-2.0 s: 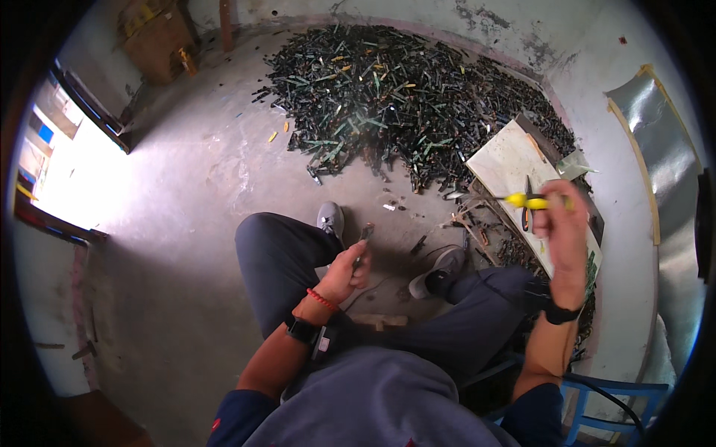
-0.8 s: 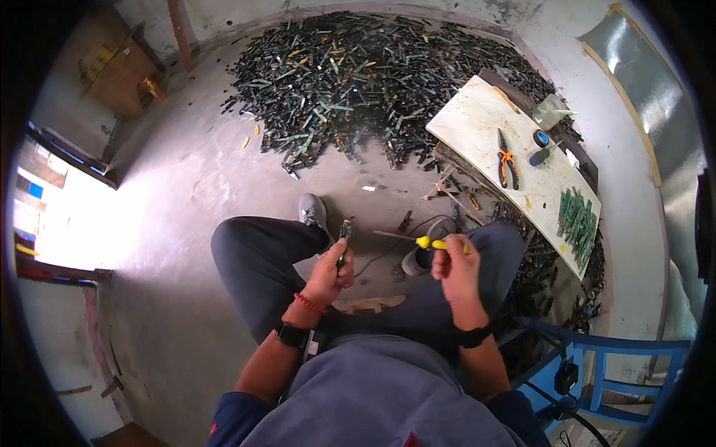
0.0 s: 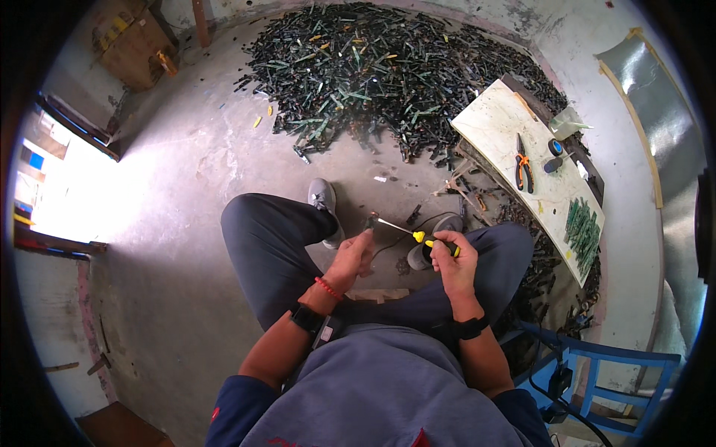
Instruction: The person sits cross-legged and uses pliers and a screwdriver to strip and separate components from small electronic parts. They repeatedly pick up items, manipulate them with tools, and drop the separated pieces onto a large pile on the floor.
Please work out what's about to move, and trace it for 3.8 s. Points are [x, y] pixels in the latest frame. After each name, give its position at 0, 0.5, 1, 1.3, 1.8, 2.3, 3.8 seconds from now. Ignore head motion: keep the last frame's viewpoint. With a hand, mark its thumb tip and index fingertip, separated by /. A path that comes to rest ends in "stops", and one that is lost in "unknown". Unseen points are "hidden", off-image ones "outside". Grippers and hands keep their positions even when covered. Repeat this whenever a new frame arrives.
right hand: [436, 243]/[435, 237] [428, 247]/[432, 237] [419, 255]/[422, 246] [420, 254]/[423, 245] [432, 242]/[432, 235] [425, 247]/[427, 240] [438, 241]/[436, 237]

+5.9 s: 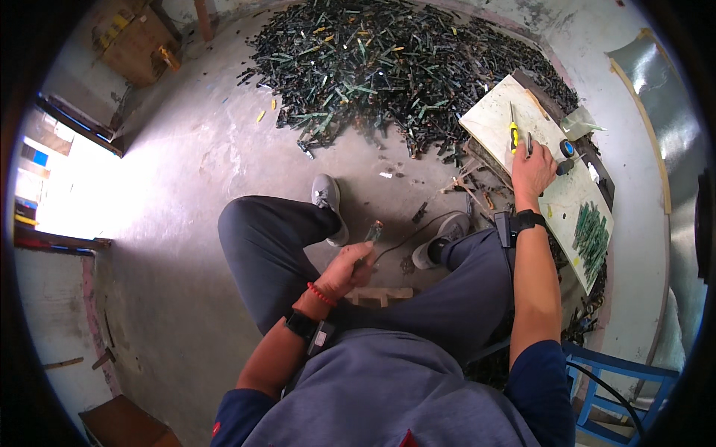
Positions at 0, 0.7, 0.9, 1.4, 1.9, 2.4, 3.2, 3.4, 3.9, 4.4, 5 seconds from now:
orange and black needle-nose pliers: [530, 150] [548, 162] [535, 196] [405, 276] stops
right hand: [522, 144]/[534, 141] [543, 163]/[542, 171] [534, 204]/[520, 196] [413, 298]/[394, 284] [407, 293]/[390, 284] [406, 292]/[390, 284] [407, 290]/[391, 286] [405, 290]/[391, 286] [409, 285]/[393, 289] [406, 290]/[391, 289] [403, 287]/[392, 289]

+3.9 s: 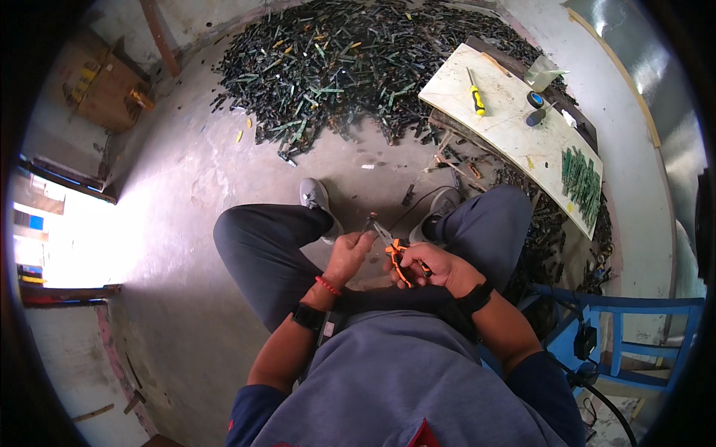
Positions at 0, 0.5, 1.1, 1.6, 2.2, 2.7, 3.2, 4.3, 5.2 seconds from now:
left hand: [371, 232]/[368, 250] [370, 232]/[367, 251] [371, 232]/[367, 251] [371, 233]/[368, 250] [365, 229]/[364, 247] [360, 225]/[362, 246] [354, 224]/[360, 244] [357, 221]/[361, 243] [366, 225]/[367, 246]
right hand: [403, 262]/[389, 269] [400, 267]/[387, 270] [397, 265]/[388, 271] [400, 262]/[391, 266] [398, 262]/[406, 253] [409, 257]/[401, 254] [407, 264]/[398, 261] [408, 256]/[394, 249] [410, 259]/[392, 258]

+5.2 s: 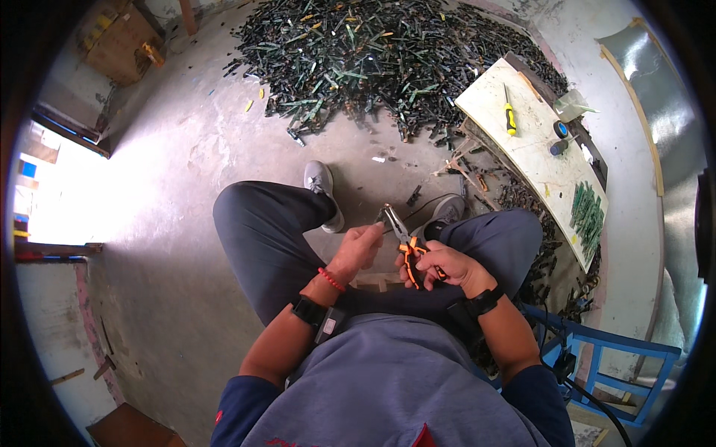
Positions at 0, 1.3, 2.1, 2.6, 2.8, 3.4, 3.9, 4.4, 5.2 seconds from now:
right hand: [420, 265]/[401, 262] [415, 262]/[393, 264] [413, 266]/[395, 268] [414, 270]/[389, 266] [416, 271]/[389, 269] [411, 269]/[386, 269] [408, 265]/[384, 264] [406, 263]/[386, 263] [427, 250]/[432, 242]

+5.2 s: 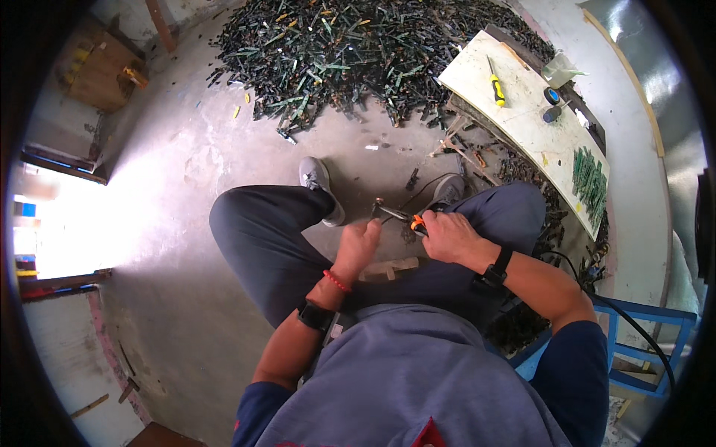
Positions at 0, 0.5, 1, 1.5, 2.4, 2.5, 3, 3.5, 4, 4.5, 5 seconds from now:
orange and black needle-nose pliers: [415, 222] [401, 243] [395, 237] [394, 237] [398, 237] [399, 236] [402, 235] [406, 222] [404, 239] stops
right hand: [428, 234]/[432, 225] [414, 264]/[395, 264] [407, 259]/[385, 257] [406, 260]/[383, 257] [408, 258]/[387, 255] [409, 257]/[390, 256] [409, 256]/[395, 256] [418, 237]/[420, 225] [414, 258]/[399, 260] stops

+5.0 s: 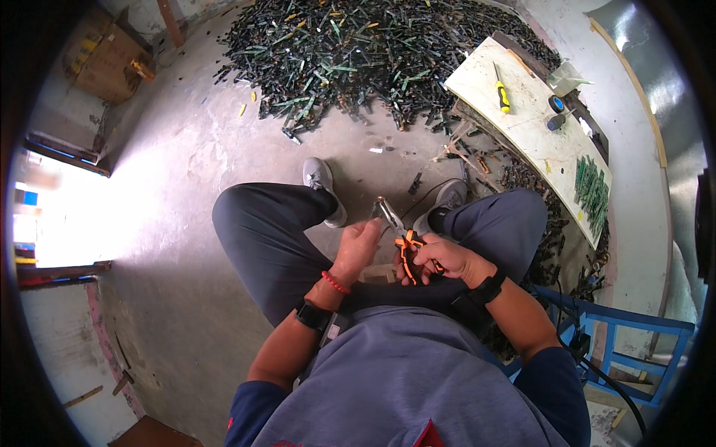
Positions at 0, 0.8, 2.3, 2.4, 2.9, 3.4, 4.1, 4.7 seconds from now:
orange and black needle-nose pliers: [405, 239] [405, 240] [409, 230] [410, 225] [407, 240] stops
right hand: [417, 260]/[397, 261] [417, 259]/[398, 259] [418, 249]/[418, 244] [421, 242]/[423, 235] [417, 260]/[399, 258] [417, 260]/[397, 259] [414, 261]/[397, 262] [414, 253]/[401, 253]

